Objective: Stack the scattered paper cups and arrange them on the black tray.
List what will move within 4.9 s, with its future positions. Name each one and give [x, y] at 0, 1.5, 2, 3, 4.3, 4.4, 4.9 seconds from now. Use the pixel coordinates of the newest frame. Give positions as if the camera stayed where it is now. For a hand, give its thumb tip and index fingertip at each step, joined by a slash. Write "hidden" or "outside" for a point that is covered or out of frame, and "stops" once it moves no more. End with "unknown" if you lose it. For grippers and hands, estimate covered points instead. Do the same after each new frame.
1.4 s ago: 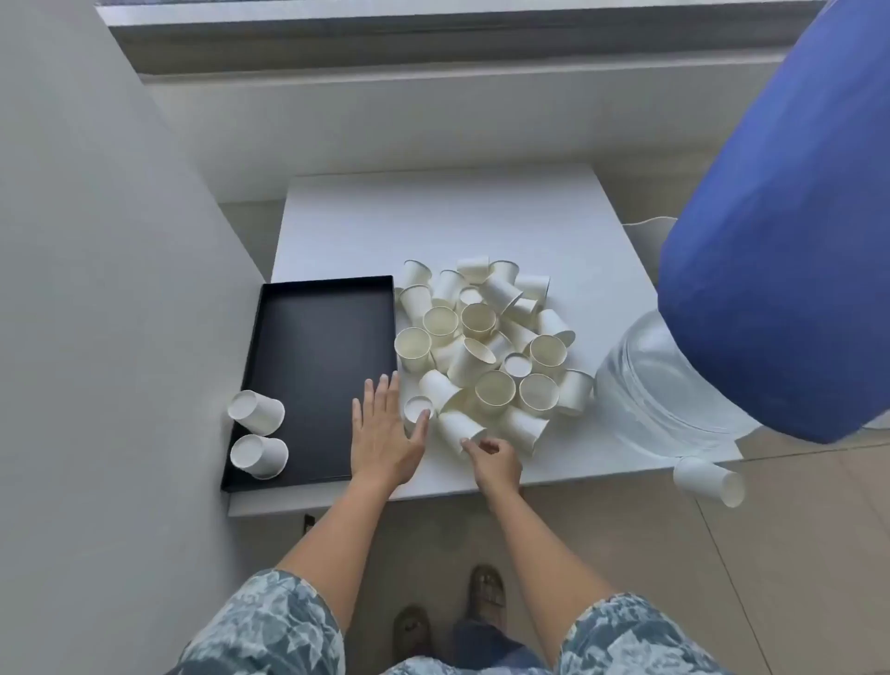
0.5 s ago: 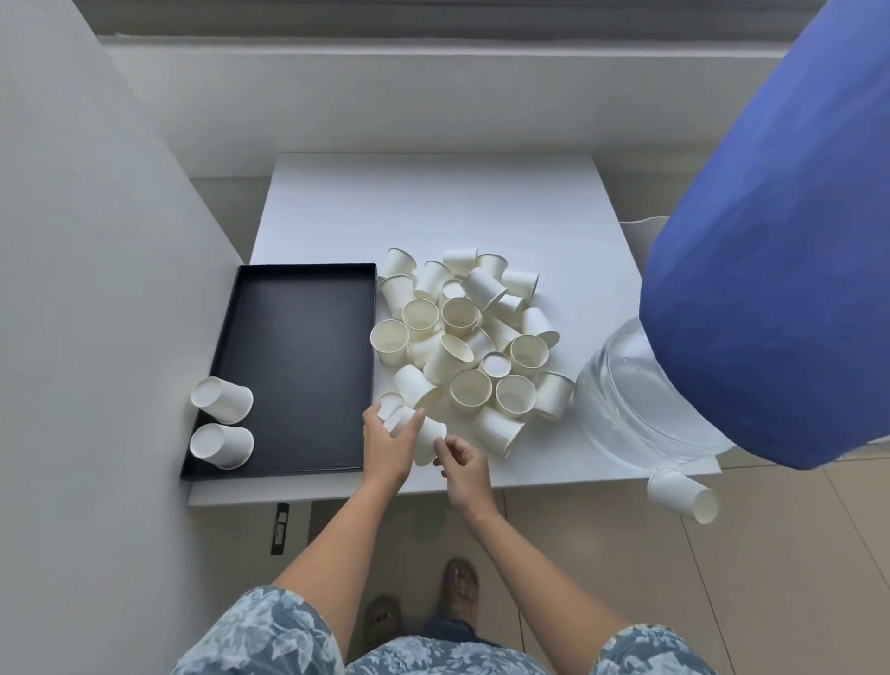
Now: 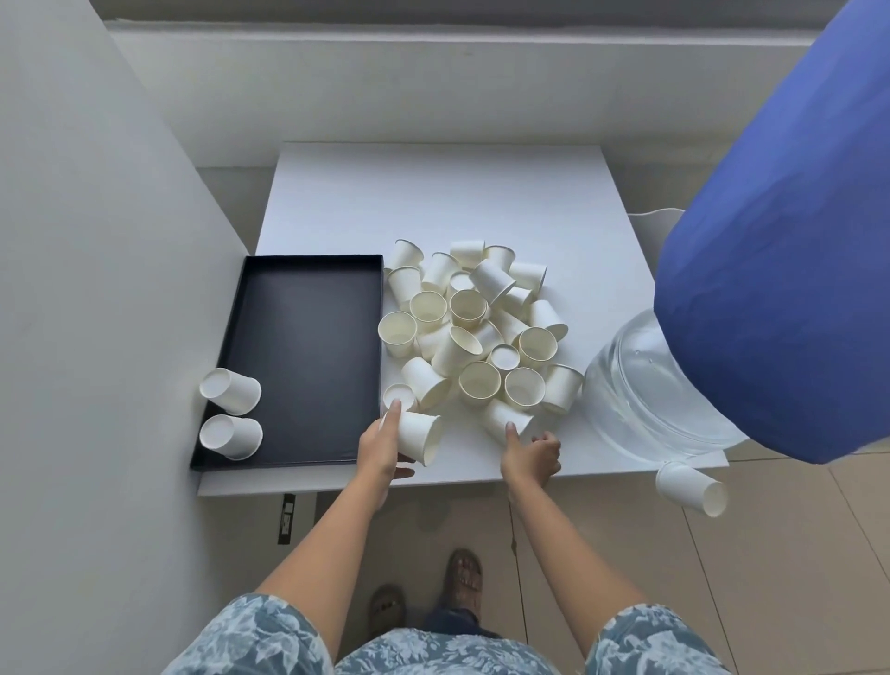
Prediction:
white paper cup: [416, 437] [323, 444] [296, 456] [322, 444] [310, 444] [308, 447] [303, 448]
white paper cup: [508, 422] [341, 437] [314, 449] hidden hidden hidden hidden
white paper cup: [399, 399] [399, 399] [395, 431] [358, 423] [335, 436] stops
white paper cup: [424, 380] [424, 380] [424, 380] [424, 380] [413, 382] [413, 383] [361, 409]
left hand: [396, 402]/[410, 422] [296, 426]/[314, 441] [267, 439]/[286, 453] [301, 426]/[314, 443] [287, 429]/[299, 445] [285, 431]/[298, 449] [278, 433]/[293, 452]
right hand: [511, 427]/[540, 438] [384, 416]/[400, 377] [384, 446]/[396, 412] [373, 444]/[357, 412] [388, 398]/[413, 382] [394, 399]/[409, 382] [377, 420]/[357, 402]

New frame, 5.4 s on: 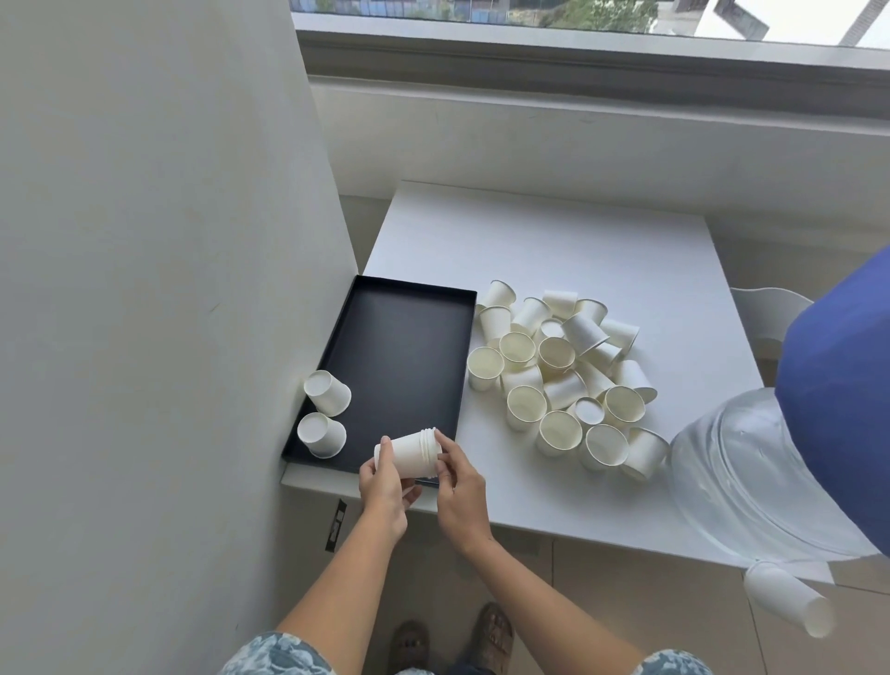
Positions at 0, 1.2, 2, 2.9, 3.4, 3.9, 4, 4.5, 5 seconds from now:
white paper cup: [402, 455] [379, 454] [351, 435] [306, 416] [316, 427] stops
white paper cup: [526, 408] [433, 426] [375, 429] hidden hidden hidden hidden hidden hidden
white paper cup: [559, 433] [559, 433] [559, 433] [559, 433] [559, 433] [559, 433] [559, 433] [544, 424] [450, 437]
left hand: [388, 438]/[393, 455] [366, 437]/[370, 455] [338, 421]/[329, 428] [326, 415]/[291, 396] [327, 427]/[302, 412] [338, 439]/[300, 411] [345, 442]/[309, 416] [383, 429]/[351, 406] [449, 422]/[447, 439]
right hand: [442, 468]/[434, 434] [453, 435]/[446, 405] [425, 437]/[417, 428] [458, 447]/[456, 440] [472, 453]/[471, 446] [518, 467]/[523, 437] [532, 466]/[538, 432] [543, 456]/[535, 441] [476, 455]/[472, 448]

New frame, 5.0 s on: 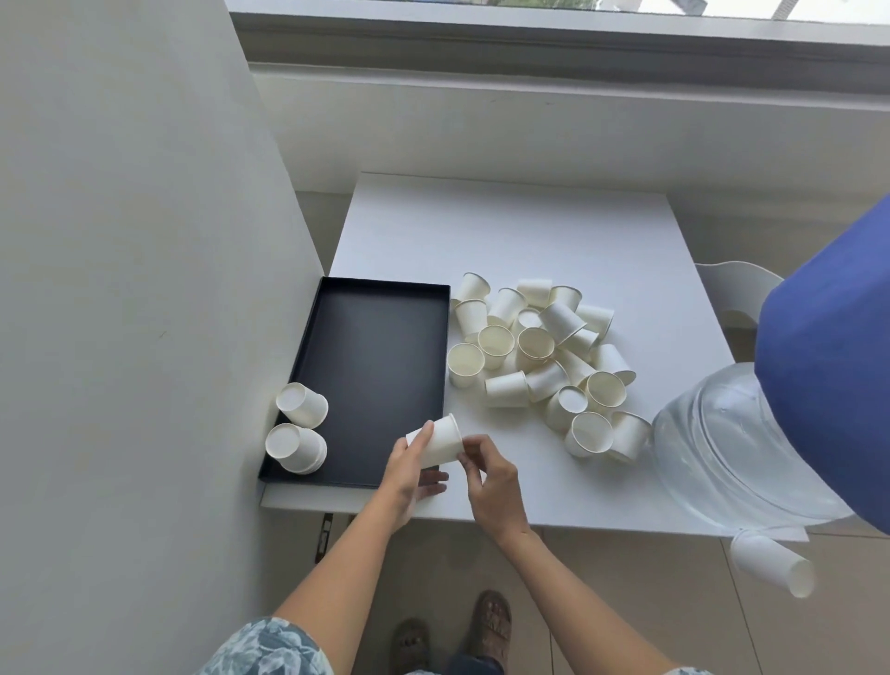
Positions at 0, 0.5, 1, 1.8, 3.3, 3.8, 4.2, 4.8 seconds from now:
white paper cup: [588, 434] [587, 431] [546, 435] [473, 449] [452, 447] hidden hidden hidden
white paper cup: [627, 436] [627, 436] [627, 436] [627, 436] [483, 429] [457, 443] [460, 428] [458, 432]
white paper cup: [604, 391] [604, 391] [604, 391] [604, 391] [604, 391] [604, 391] [604, 391] [613, 414]
right hand: [464, 457]/[460, 450] [572, 460]/[582, 437] [546, 456]/[544, 456] [480, 455]/[464, 446] [507, 443]/[498, 453] [462, 450]/[451, 463] [560, 421]/[568, 403] [619, 434]/[610, 425]

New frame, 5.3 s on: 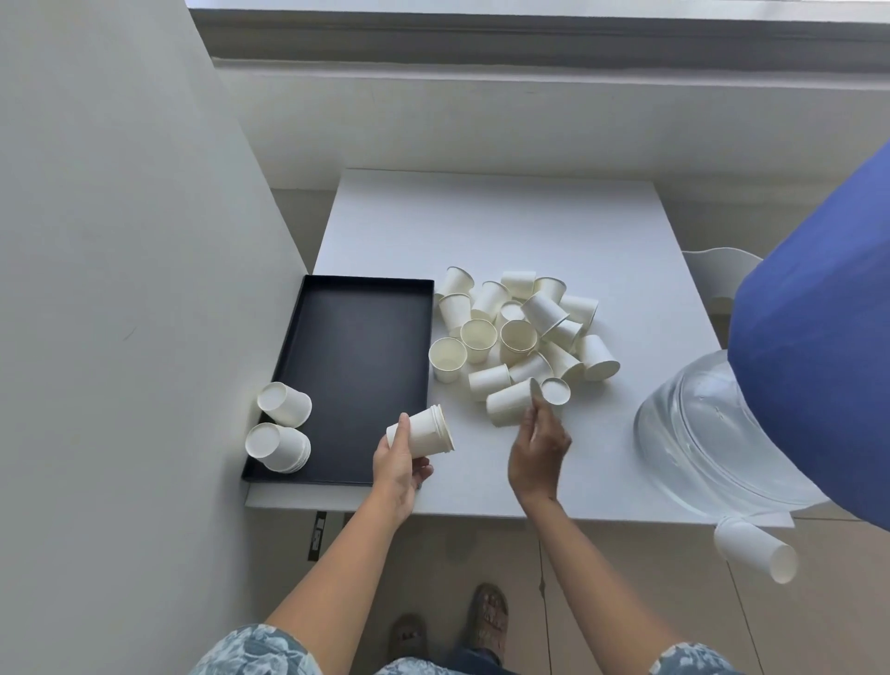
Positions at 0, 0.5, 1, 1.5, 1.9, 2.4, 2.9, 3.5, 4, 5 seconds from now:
white paper cup: [419, 434] [425, 430] [419, 430] [410, 430] [407, 433] [406, 439] [406, 441] [423, 431] [400, 445] [283, 373]
white paper cup: [513, 402] [451, 418] [445, 418] [437, 417] [433, 419] [432, 428] hidden hidden hidden hidden
white paper cup: [553, 395] [553, 395] [553, 395] [541, 403] [531, 428] [479, 424] [449, 423] [456, 417] hidden hidden
left hand: [408, 416]/[415, 432] [409, 415]/[422, 429] [403, 414]/[413, 429] [396, 417]/[405, 429] [392, 418]/[401, 430] [393, 425]/[401, 437] [394, 428]/[400, 437] [403, 419]/[416, 416] [396, 413]/[407, 425] [209, 355]/[242, 369]
right hand: [531, 411]/[527, 393] [466, 429]/[453, 411] [496, 422]/[507, 395] [533, 419]/[557, 394] [512, 440]/[544, 422] [470, 447]/[477, 412] [443, 449]/[443, 399] [451, 401]/[442, 398] [410, 451]/[391, 428] [262, 402]/[268, 363]

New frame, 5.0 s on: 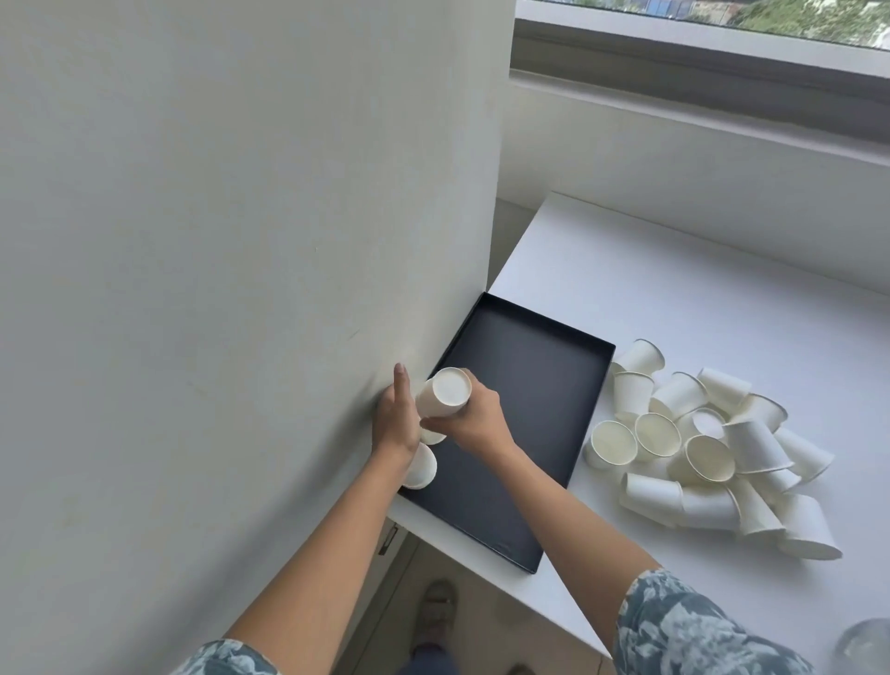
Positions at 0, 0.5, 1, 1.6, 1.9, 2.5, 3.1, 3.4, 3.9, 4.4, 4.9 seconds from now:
white paper cup: [444, 394] [423, 405] [438, 418] [431, 415] stops
white paper cup: [612, 444] [612, 444] [612, 444] [612, 444] [614, 445] [542, 476] [536, 476] [529, 477] [546, 490] [545, 499] [532, 496]
white paper cup: [651, 500] [651, 500] [651, 500] [651, 500] [651, 500] [651, 500] [650, 496] [617, 475] [560, 486] [555, 490] [540, 486]
white paper cup: [709, 508] [709, 508] [709, 508] [709, 508] [709, 508] [709, 508] [709, 508] [709, 508] [709, 508] [709, 508] [680, 506]
left hand: [398, 364]/[420, 388] [419, 392]/[420, 370] [426, 409]/[433, 393] [483, 429]/[486, 405] [494, 449]/[497, 424] [567, 502]/[542, 451] [557, 506]/[541, 460] [547, 506]/[530, 457] [560, 524]/[548, 447] [563, 526]/[551, 483] [553, 525]/[538, 474]
right hand: [422, 423]/[438, 384] [415, 433]/[426, 402] [456, 433]/[467, 394] [613, 475]/[607, 455] [620, 463]/[611, 461] [560, 497]/[554, 495] [658, 500]/[686, 496] [643, 482]/[643, 470] [578, 500]/[568, 485] [667, 508]/[719, 498] [664, 516]/[722, 500]

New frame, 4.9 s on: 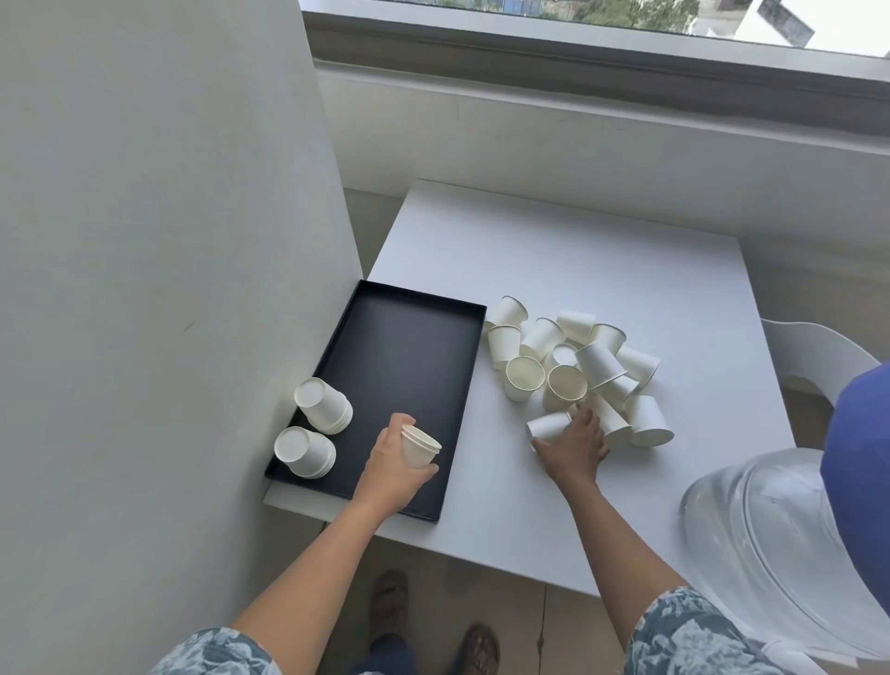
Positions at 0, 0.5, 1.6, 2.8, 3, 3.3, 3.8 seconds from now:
white paper cup: [417, 450] [421, 455] [426, 458] [436, 459] [440, 461] stops
white paper cup: [551, 429] [488, 438] [431, 447] [444, 447] [448, 448] [451, 453] hidden
white paper cup: [609, 419] [609, 419] [609, 419] [587, 446] [569, 446] [517, 431] [450, 454]
left hand: [435, 468]/[417, 428] [434, 479]/[413, 422] [443, 479]/[428, 441] [453, 479]/[438, 421] [455, 482]/[440, 421] [458, 489]/[439, 420] [465, 478]/[437, 411]
right hand: [536, 439]/[579, 414] [510, 438]/[507, 418] [552, 445]/[579, 444] [602, 472]/[602, 465] [593, 473]/[592, 460] [543, 444]/[540, 435] [467, 460]/[452, 451]

